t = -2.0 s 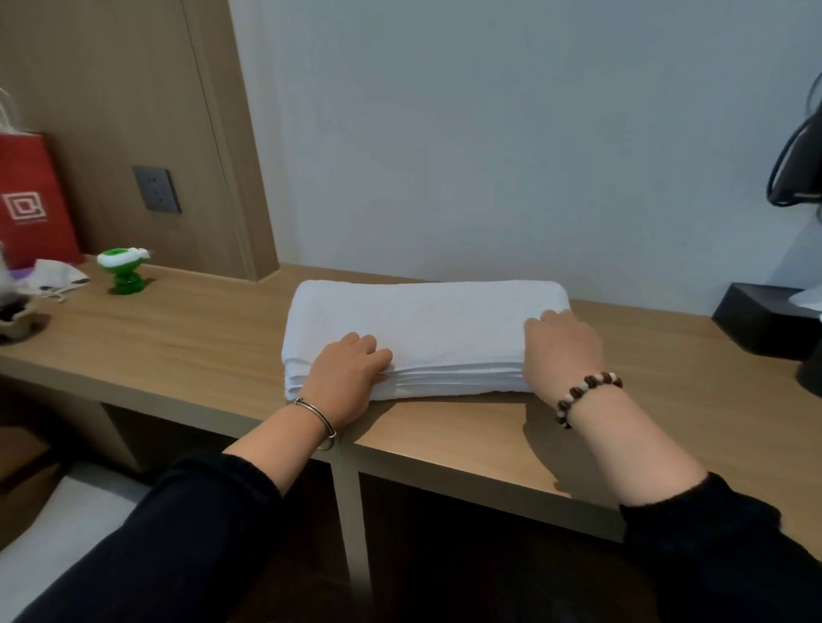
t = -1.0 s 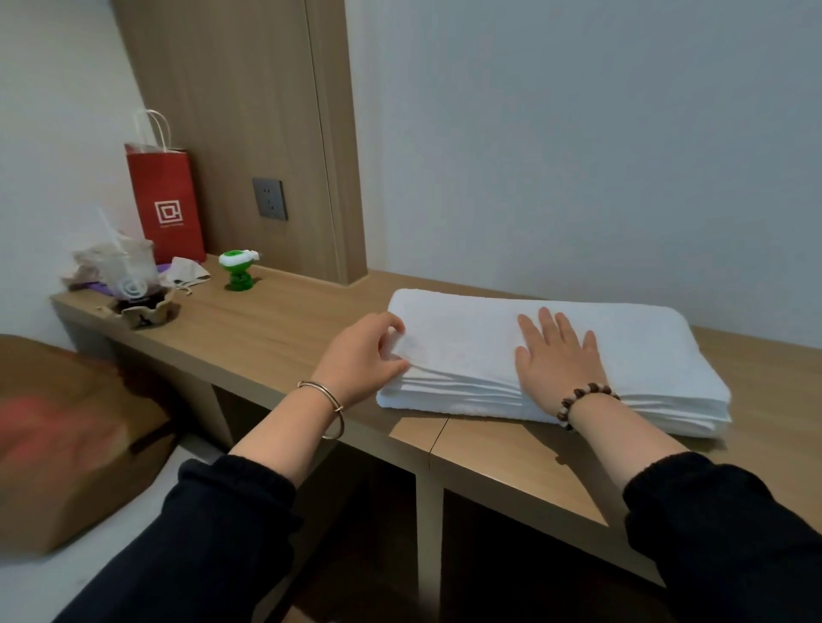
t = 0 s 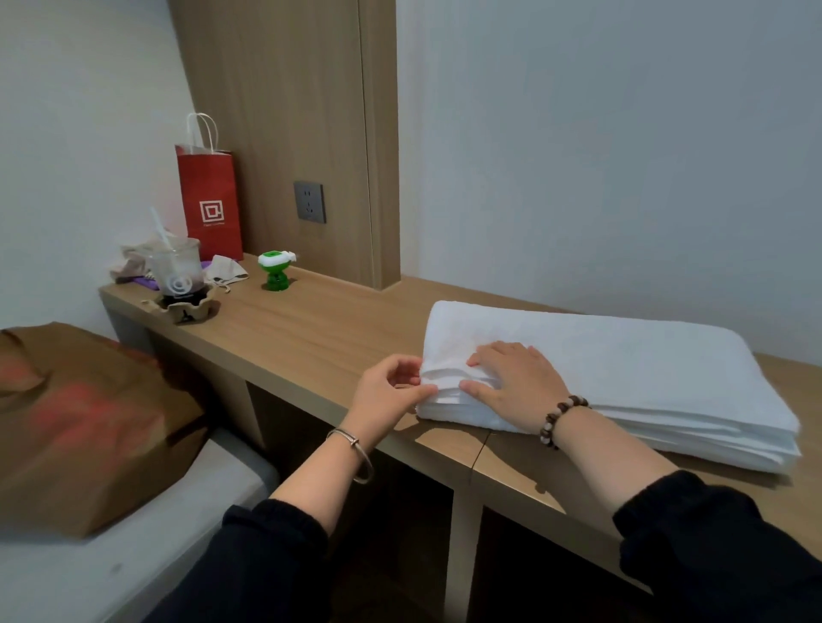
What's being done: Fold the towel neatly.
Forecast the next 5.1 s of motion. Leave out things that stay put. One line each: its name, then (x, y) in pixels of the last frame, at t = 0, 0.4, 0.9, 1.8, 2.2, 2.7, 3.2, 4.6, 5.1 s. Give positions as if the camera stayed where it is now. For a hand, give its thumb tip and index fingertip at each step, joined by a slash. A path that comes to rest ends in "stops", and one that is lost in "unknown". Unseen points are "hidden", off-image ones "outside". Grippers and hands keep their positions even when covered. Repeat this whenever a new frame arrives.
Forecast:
thick white folded towel: (597, 376) (598, 376) (604, 378) (599, 378) (596, 375) (593, 374) (586, 371) (578, 374) (578, 374)
left hand: (435, 390)/(427, 368) (433, 377)/(431, 367) (427, 374)/(427, 377) (443, 384)/(440, 381) (403, 421)/(432, 413) (435, 395)/(450, 393) (482, 391)/(447, 396) (550, 336)/(538, 321) (498, 353)/(525, 322)
right hand: (457, 376)/(464, 360) (447, 361)/(450, 368) (453, 380)/(454, 378) (463, 382)/(463, 385) (504, 383)/(495, 385) (534, 416)/(535, 411) (632, 431)/(614, 421) (606, 361)/(612, 330) (649, 357)/(634, 322)

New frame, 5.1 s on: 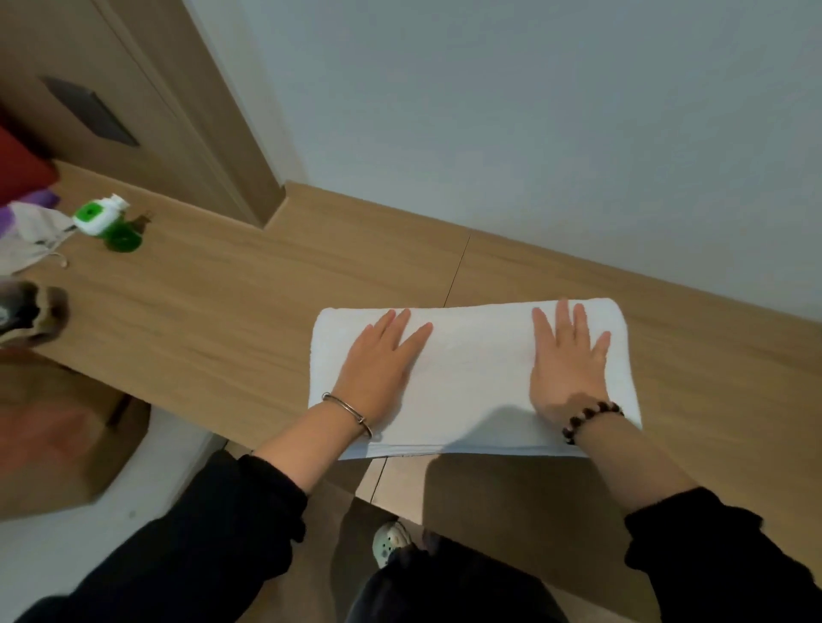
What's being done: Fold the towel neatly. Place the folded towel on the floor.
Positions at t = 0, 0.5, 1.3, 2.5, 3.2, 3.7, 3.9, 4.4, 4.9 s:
thick white folded towel: (473, 379) (470, 386) (463, 381) outside outside outside outside outside outside
left hand: (393, 368)/(421, 322) (419, 371)/(423, 331) (391, 370)/(403, 307) outside outside outside outside outside outside
right hand: (543, 355)/(539, 303) (479, 367)/(466, 322) (512, 352)/(505, 326) outside outside outside outside outside outside

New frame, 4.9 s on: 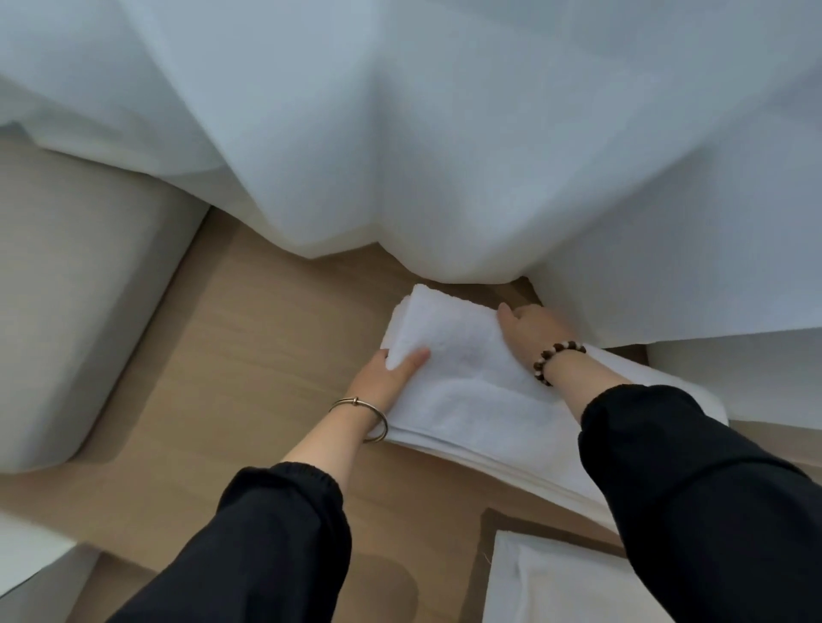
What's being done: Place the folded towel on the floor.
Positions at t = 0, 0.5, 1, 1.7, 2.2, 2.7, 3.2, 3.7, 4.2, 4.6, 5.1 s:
thick white folded towel: (527, 405) (517, 401) (504, 391) (520, 394) (520, 394) (520, 394) (520, 394) (520, 394) (520, 394) (520, 394) hidden
thin smooth white folded towel: (572, 588) (572, 588) (572, 588) (572, 588) (572, 588) (572, 588) outside outside (615, 585) (562, 462) (535, 419)
left hand: (433, 343)/(407, 354) (395, 376)/(401, 366) (385, 363)/(384, 360) (472, 354)/(475, 310) (486, 391)/(497, 342) (571, 544)/(581, 543) (565, 605)/(550, 538) (537, 598)/(522, 556) (575, 591)/(554, 537) (481, 386)/(475, 368) (442, 319)/(408, 339)
right hand: (503, 300)/(511, 335) (490, 298)/(509, 331) (479, 286)/(488, 323) (564, 356)/(573, 335) (583, 398)/(599, 356) (682, 509)/(699, 466) outside/(639, 563) outside/(647, 589) outside (661, 474)/(675, 445) (557, 371)/(587, 346)

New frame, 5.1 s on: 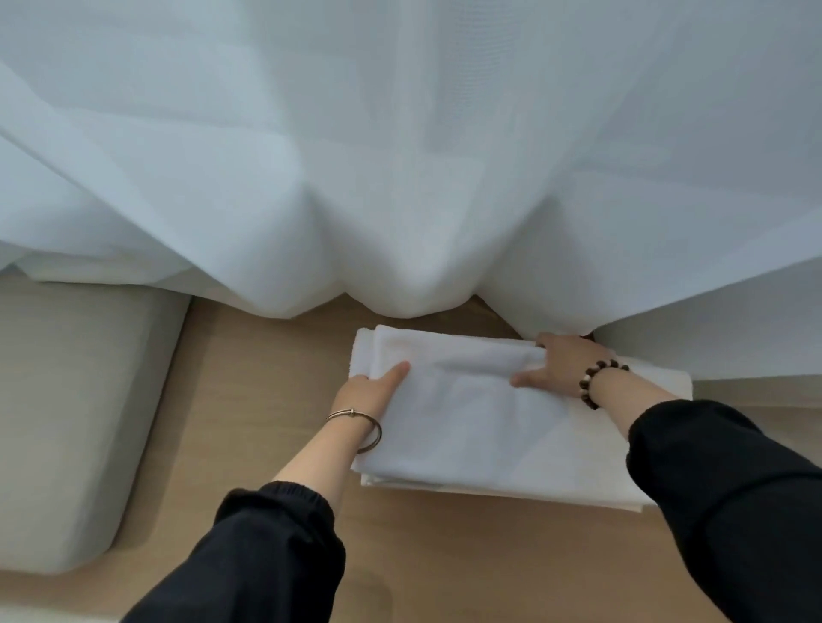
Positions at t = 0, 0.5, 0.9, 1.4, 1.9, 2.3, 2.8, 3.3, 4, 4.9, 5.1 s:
thin smooth white folded towel: (514, 417) (509, 414) (502, 408) (498, 406) (506, 413) (518, 410) (502, 411) (496, 410) (478, 412) (494, 399) (497, 395)
left hand: (404, 356)/(382, 377) (391, 365)/(383, 376) (389, 362)/(379, 369) (362, 363)/(370, 382) (362, 400)/(344, 422) (360, 389)/(364, 403) (368, 405)/(350, 424) (370, 434)/(338, 398) (371, 421)/(355, 381) (347, 453)/(353, 450) (352, 449)/(350, 453)
right hand: (508, 377)/(532, 349) (500, 369)/(535, 361) (497, 364)/(526, 357) (464, 367)/(454, 321) (367, 327)/(383, 336) (369, 340)/(385, 349) (375, 338)/(378, 337) (358, 350)/(366, 326) (351, 339)/(380, 340) (342, 317)/(364, 338) (374, 341)/(381, 344)

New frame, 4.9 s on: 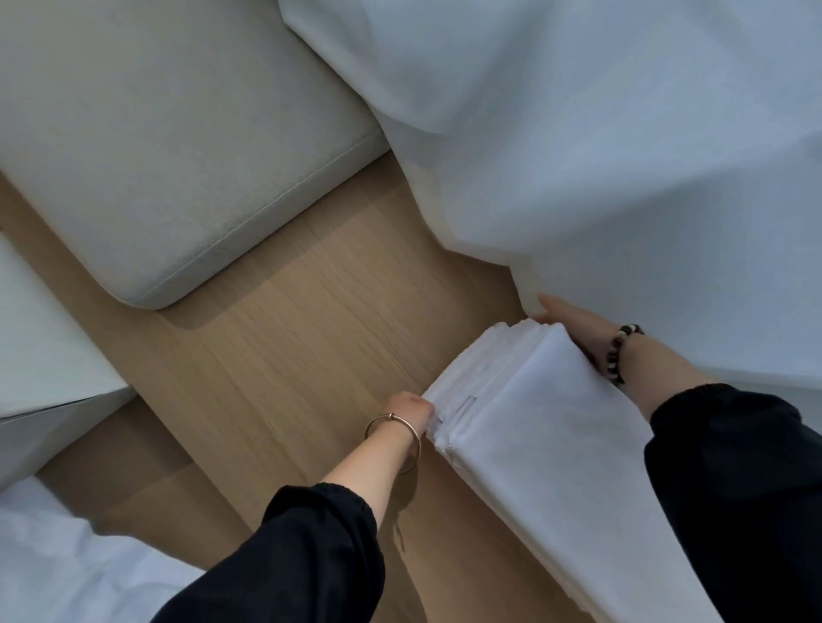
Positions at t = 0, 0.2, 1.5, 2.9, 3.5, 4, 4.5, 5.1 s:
thin smooth white folded towel: (584, 478) (588, 476) (569, 466) (579, 473) (589, 480) (619, 503) stops
left hand: (423, 411)/(433, 414) (434, 413)/(435, 417) (441, 364)/(456, 378) (479, 370)/(494, 362) (513, 360)/(500, 335) (543, 425)/(570, 376) (613, 463)/(643, 419) (584, 510)/(592, 516)
right hand: (530, 298)/(519, 328) (531, 340)/(524, 344) (514, 341)/(507, 328) (545, 307)/(570, 346) (583, 324)/(564, 366) (586, 445)/(603, 401) (629, 485)/(664, 446) outside/(700, 608)

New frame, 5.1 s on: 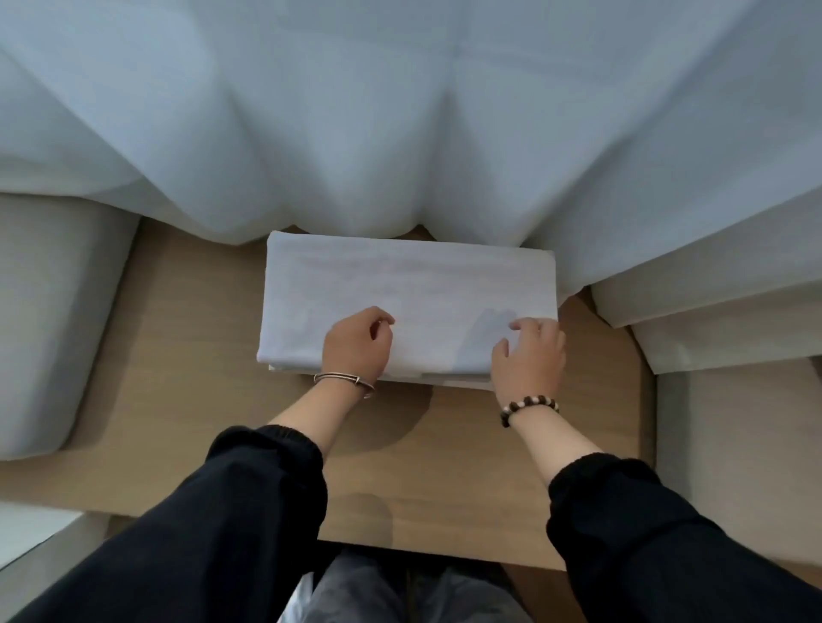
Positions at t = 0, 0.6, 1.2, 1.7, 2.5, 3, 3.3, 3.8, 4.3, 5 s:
thin smooth white folded towel: (411, 308) (411, 303) (410, 310) (409, 314) (406, 313) (416, 321) (411, 322) (412, 322) (417, 325) (417, 318)
left hand: (378, 324)/(392, 324) (331, 345)/(328, 357) (314, 360)/(318, 360) (317, 364)/(319, 359) (332, 303)/(337, 290) (364, 234)/(336, 246) (367, 237)/(339, 253) (364, 258)/(340, 256) (374, 248)/(347, 259) (370, 226)/(358, 238)
right hand: (507, 336)/(512, 323) (474, 355)/(475, 366) (467, 375)/(474, 372) (466, 378)/(470, 375) (463, 285)/(460, 297) (449, 241)/(470, 263) (441, 251)/(464, 266) (442, 257)/(457, 265) (446, 257)/(452, 258) (447, 247)/(458, 257)

